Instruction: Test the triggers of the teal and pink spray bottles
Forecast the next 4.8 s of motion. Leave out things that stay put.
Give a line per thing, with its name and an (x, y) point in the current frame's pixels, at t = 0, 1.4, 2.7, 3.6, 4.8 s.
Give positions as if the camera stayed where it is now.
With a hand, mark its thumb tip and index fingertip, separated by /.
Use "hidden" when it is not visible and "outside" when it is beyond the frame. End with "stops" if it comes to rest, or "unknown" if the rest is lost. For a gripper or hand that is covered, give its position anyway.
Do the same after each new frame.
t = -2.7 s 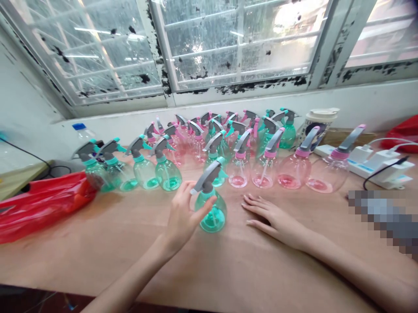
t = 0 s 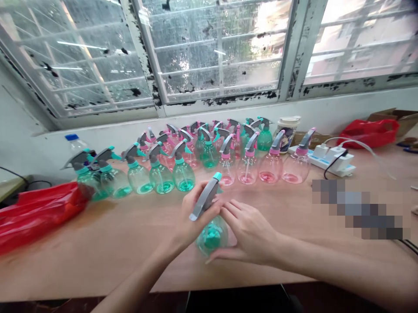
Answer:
teal spray bottle with grey trigger head: (210, 223) (221, 182) (218, 180) stops
left hand: (221, 203)/(219, 186) (228, 188)/(236, 181) (223, 185)/(228, 180) (224, 185)/(231, 176) (223, 184)/(231, 173)
right hand: (209, 261)/(209, 212) (233, 209)/(228, 199) (236, 207)/(227, 198) stops

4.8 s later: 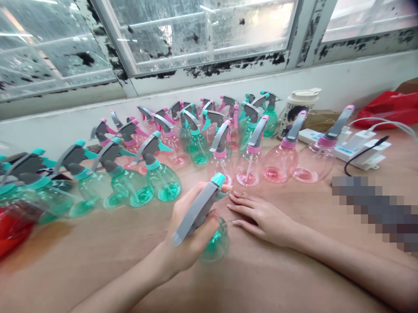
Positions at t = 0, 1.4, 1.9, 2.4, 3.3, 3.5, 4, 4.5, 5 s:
teal spray bottle with grey trigger head: (208, 223) (208, 223) (208, 222) (205, 223) (210, 218) (203, 211) (192, 179) (191, 170) (189, 167)
pink spray bottle with grey trigger head: (220, 158) (220, 158) (220, 158) (220, 158) (220, 158) (220, 158) (220, 158) (219, 162) (221, 167)
left hand: (217, 212)/(229, 191) (217, 209)/(222, 200) (215, 210)/(226, 196) (215, 206)/(222, 202) (222, 223)/(211, 198) (211, 216)/(198, 203) (201, 181)/(181, 174) (198, 171)/(178, 160) (190, 177)/(170, 157)
right hand: (237, 224)/(227, 207) (236, 224)/(227, 206) (237, 224)/(226, 207) (237, 224)/(226, 207) (235, 220)/(226, 209) (237, 218)/(229, 210) (232, 171)/(232, 161) (211, 162)/(224, 143) (212, 167)/(222, 162)

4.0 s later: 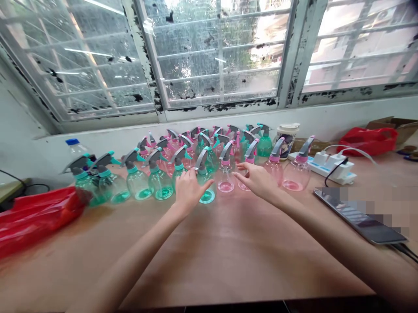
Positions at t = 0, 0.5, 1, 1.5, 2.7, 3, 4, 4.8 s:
pink spray bottle with grey trigger head: (225, 171) (226, 170) (227, 174) (227, 182) (215, 216) (216, 207) stops
left hand: (212, 180)/(198, 175) (210, 174)/(196, 165) (204, 176)/(192, 161) (194, 184)/(191, 174) (221, 198)/(227, 177) (221, 191)/(230, 174) (224, 192)/(225, 191) (223, 192)/(226, 189)
right hand: (234, 173)/(235, 168) (220, 167)/(230, 156) (220, 171)/(228, 169) (220, 181)/(230, 178) (233, 229)/(229, 206) (238, 205)/(233, 204) (229, 202)/(222, 199) (227, 204)/(223, 202)

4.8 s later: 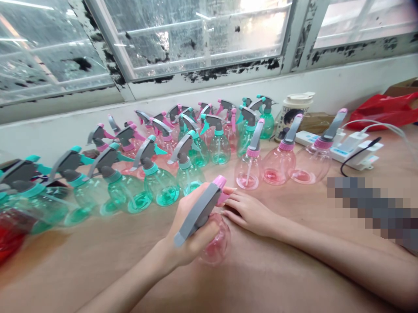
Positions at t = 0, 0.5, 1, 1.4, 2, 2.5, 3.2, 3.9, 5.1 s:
pink spray bottle with grey trigger head: (210, 226) (209, 228) (209, 227) (209, 226) (209, 227) (208, 224) (209, 225) (208, 224) (218, 219)
left hand: (218, 219)/(224, 213) (216, 219)/(217, 217) (218, 219)/(219, 210) (219, 218)/(223, 211) (216, 218)/(219, 213) (219, 215)/(231, 194) (218, 215)/(229, 193) (217, 211)/(229, 187) (205, 246)/(198, 208)
right hand: (224, 212)/(218, 209) (224, 213)/(215, 205) (224, 212)/(216, 205) (224, 212)/(217, 206) (224, 213)/(214, 203) (224, 212)/(216, 204) (224, 212)/(217, 204) (225, 210)/(218, 202) (217, 241)/(222, 204)

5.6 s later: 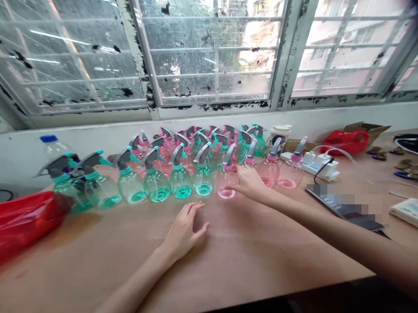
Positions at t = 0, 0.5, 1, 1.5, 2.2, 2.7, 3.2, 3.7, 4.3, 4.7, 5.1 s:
pink spray bottle with grey trigger head: (249, 164) (249, 164) (249, 164) (250, 170) (229, 215) (217, 220) (221, 204) (227, 199) stops
left hand: (205, 222)/(205, 207) (204, 221)/(204, 207) (203, 218)/(204, 207) (214, 223)/(219, 213) (239, 204)/(230, 179) (218, 204)/(228, 187) (224, 190)/(231, 186) (233, 190)/(236, 192) stops
right hand: (225, 187)/(230, 173) (223, 180)/(228, 164) (255, 166)/(258, 160) (245, 171)/(251, 165) (214, 241)/(221, 209) (239, 229)/(232, 205) (237, 231)/(227, 207) (238, 232)/(228, 206) (243, 231)/(230, 206) (240, 220)/(230, 208) (240, 220)/(230, 208)

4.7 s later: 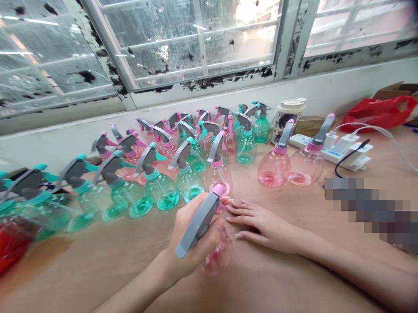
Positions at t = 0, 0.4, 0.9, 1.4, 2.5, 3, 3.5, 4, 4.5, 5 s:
left hand: (220, 218)/(226, 213) (220, 217)/(226, 212) (216, 214)/(220, 217) (217, 214)/(225, 203) (217, 215)/(216, 226) (215, 212)/(217, 209) (219, 214)/(224, 204) (220, 214)/(220, 217) (217, 213)/(222, 204) (222, 213)/(222, 203)
right hand: (238, 240)/(225, 221) (239, 239)/(226, 221) (239, 239)/(226, 221) (240, 239)/(226, 221) (239, 239)/(226, 220) (240, 239)/(227, 221) (240, 239)/(226, 221) (240, 239)/(226, 221) (240, 239)/(227, 221) (228, 280)/(220, 215)

